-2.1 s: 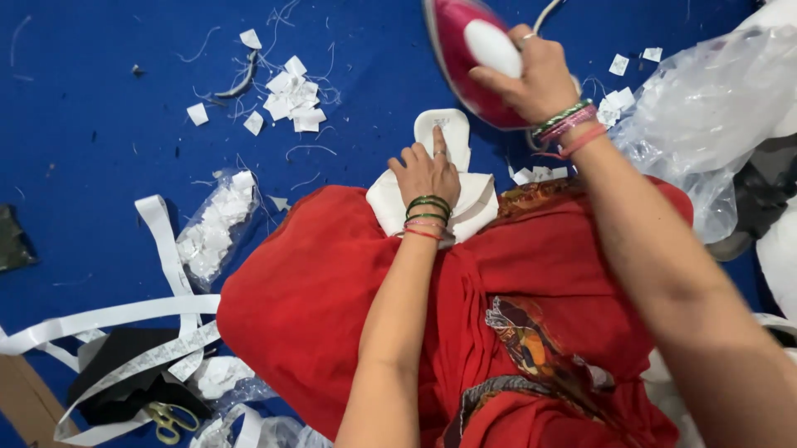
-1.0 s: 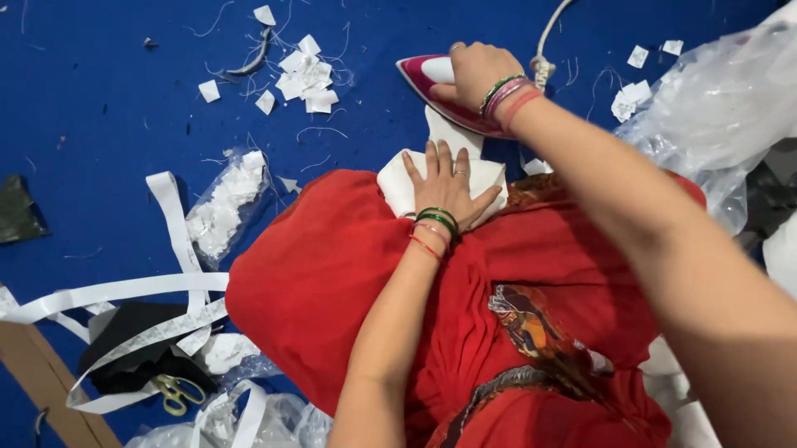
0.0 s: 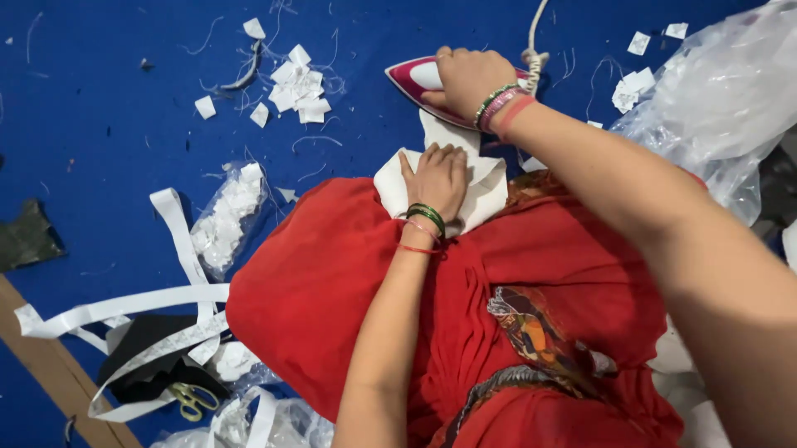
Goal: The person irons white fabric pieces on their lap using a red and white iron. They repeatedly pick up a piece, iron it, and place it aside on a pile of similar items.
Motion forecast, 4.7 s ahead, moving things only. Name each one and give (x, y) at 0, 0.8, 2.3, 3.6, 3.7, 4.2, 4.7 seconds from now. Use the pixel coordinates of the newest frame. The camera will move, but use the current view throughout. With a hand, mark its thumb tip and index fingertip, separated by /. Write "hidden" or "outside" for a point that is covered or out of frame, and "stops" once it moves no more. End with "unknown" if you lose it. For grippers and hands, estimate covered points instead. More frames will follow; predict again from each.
red and white iron: (455, 87) (498, 6) (493, 95) (496, 19) (495, 14) (504, 24) (504, 24)
white fabric shoe upper: hidden (722, 307) (722, 307) (722, 307) (722, 307) (722, 307) (691, 307)
left hand: (477, 171)/(457, 150) (447, 109)/(444, 105) (495, 171)/(444, 136) outside outside (419, 161)/(406, 162) (444, 158)/(443, 152)
right hand: (425, 99)/(447, 58) outside (449, 118)/(474, 93) (498, 51)/(536, 29) (500, 51)/(541, 25) (693, 141)/(731, 129) (748, 309)/(751, 292)

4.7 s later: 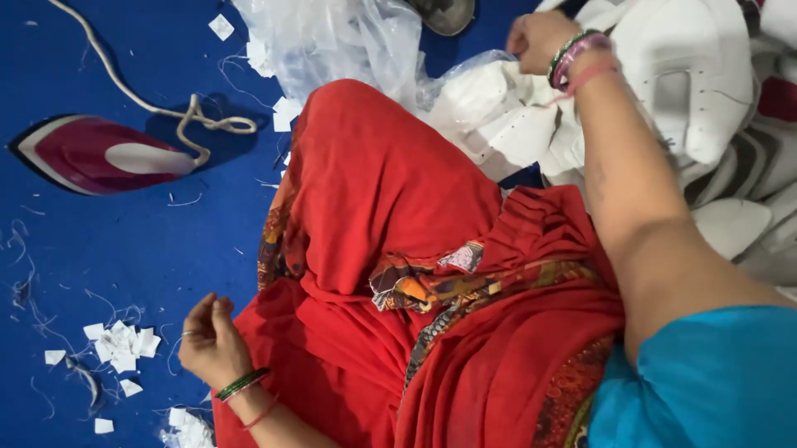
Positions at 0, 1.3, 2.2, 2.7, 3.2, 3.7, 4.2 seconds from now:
white fabric shoe upper: (504, 112) (146, 317) (216, 297) (213, 302) (220, 305) (219, 310) (222, 315)
small white label: hidden hidden hidden hidden (249, 149) (194, 196) (172, 264)
left hand: (216, 301)/(212, 297) (178, 366)/(116, 396) (183, 289)/(164, 293) (213, 291)/(195, 279) (223, 283)/(211, 275) (223, 282)/(217, 280) (212, 282)/(167, 279)
right hand: (531, 66)/(519, 51) (217, 251)/(185, 257) (286, 326)/(252, 299) (268, 155)/(267, 127) (247, 146)/(245, 141) (198, 189)/(187, 194) (177, 251)/(173, 247)

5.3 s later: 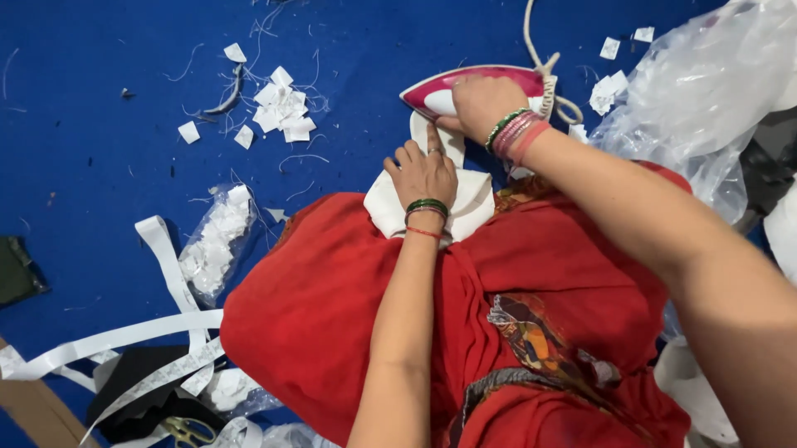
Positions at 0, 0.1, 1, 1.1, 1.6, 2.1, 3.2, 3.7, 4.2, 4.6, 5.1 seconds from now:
red and white iron: (476, 97) (475, 98) (473, 115) (473, 113) (454, 107) (437, 19) (542, 77) stops
white fabric shoe upper: hidden hidden hidden hidden hidden hidden outside (765, 365) (762, 327) (747, 136) (548, 154)
left hand: (442, 155)/(427, 123) (448, 157)/(435, 130) (468, 200)/(457, 156) stops
right hand: (436, 121)/(465, 97) (434, 127)/(459, 102) (440, 131)/(469, 109) (443, 133)/(472, 108) (419, 122)/(447, 96) (422, 39)/(455, 17) (663, 163)/(680, 151) outside unknown

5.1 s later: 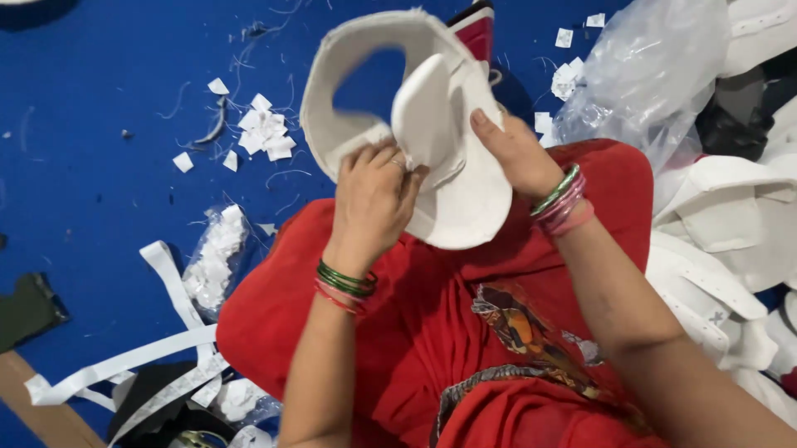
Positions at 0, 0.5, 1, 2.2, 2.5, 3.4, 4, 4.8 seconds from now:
red and white iron: (474, 35) (474, 35) (474, 35) (474, 35) (474, 35) (469, 120) (447, 123) (441, 120)
white fabric shoe upper: (411, 127) (380, 188) (388, 192) (397, 203) stops
small white label: (230, 161) (230, 161) (249, 186) (397, 135) (400, 131) (399, 128) hidden hidden
left hand: (418, 167)/(398, 167) (369, 153)/(363, 155) (249, 186)/(237, 180) (393, 137)/(390, 132) (390, 164)/(394, 135) (387, 159)/(396, 132) (414, 165)/(405, 149) (455, 190)/(408, 160)
right hand: (482, 111)/(458, 100) (406, 230)/(389, 201) (402, 214)/(397, 204) (409, 208)/(405, 139) (412, 201)/(405, 136) (446, 141)/(461, 104) (417, 134)/(421, 97) (419, 136)/(412, 109)

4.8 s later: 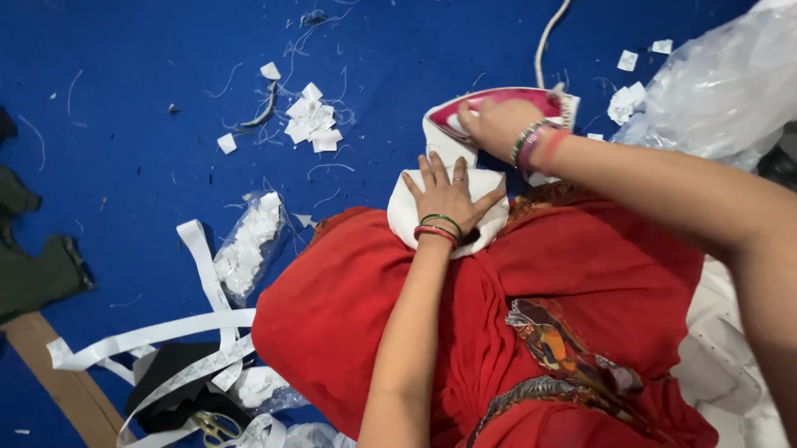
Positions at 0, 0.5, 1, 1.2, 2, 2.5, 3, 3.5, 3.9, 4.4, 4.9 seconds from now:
red and white iron: (501, 118) (480, 82) (484, 116) (472, 106) (537, 65) (531, 83) (550, 98) stops
white fabric shoe upper: (447, 195) (448, 194) (452, 195) (446, 194) (458, 192) outside hidden hidden hidden hidden hidden
white fabric shoe upper: hidden hidden hidden hidden hidden hidden outside outside (603, 161) (503, 219) (484, 196)
left hand: (504, 192)/(455, 155) (502, 191)/(456, 160) (504, 187)/(458, 152) (502, 182)/(454, 151) (503, 178)/(456, 146) outside (383, 186)/(377, 186) (463, 213)/(462, 195) (559, 195)/(497, 157) (521, 250)/(493, 247) (489, 170)/(463, 153)
right hand: (471, 132)/(467, 103) (452, 100)/(460, 56) (461, 122)/(466, 88) (449, 107)/(460, 71) (526, 107)/(551, 85) (515, 132)/(534, 104) outside outside (688, 177)/(634, 149) (595, 179)/(579, 150) (478, 285)/(477, 222)

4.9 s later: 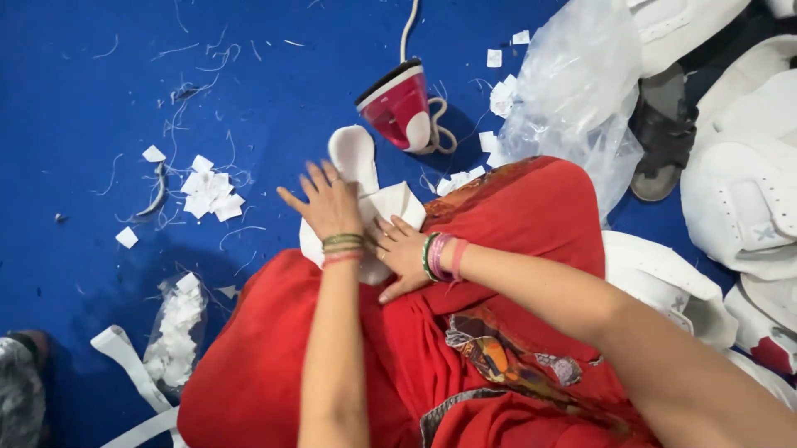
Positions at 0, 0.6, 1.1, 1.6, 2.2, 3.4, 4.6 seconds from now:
red and white iron: (398, 109) (398, 109) (398, 109) (398, 109) (398, 109) (361, 128) (335, 119)
white fabric shoe upper: (361, 209) (348, 206) (347, 206) (344, 221) (353, 228) (342, 222) (348, 222)
small white label: (494, 57) (494, 57) (497, 35) (335, 158) (340, 165) hidden hidden
left hand: (359, 184)/(331, 175) (361, 187)/(346, 170) (359, 191)/(347, 176) (362, 206)/(354, 196) (360, 191)/(338, 172) (392, 208)/(352, 189) (392, 219)/(354, 191)
right hand: (379, 295)/(364, 236) (486, 60)/(491, 63) (507, 29)/(508, 23) (340, 160)/(335, 158) (358, 167)/(361, 162) (330, 162)/(343, 131) (308, 155)/(325, 120)

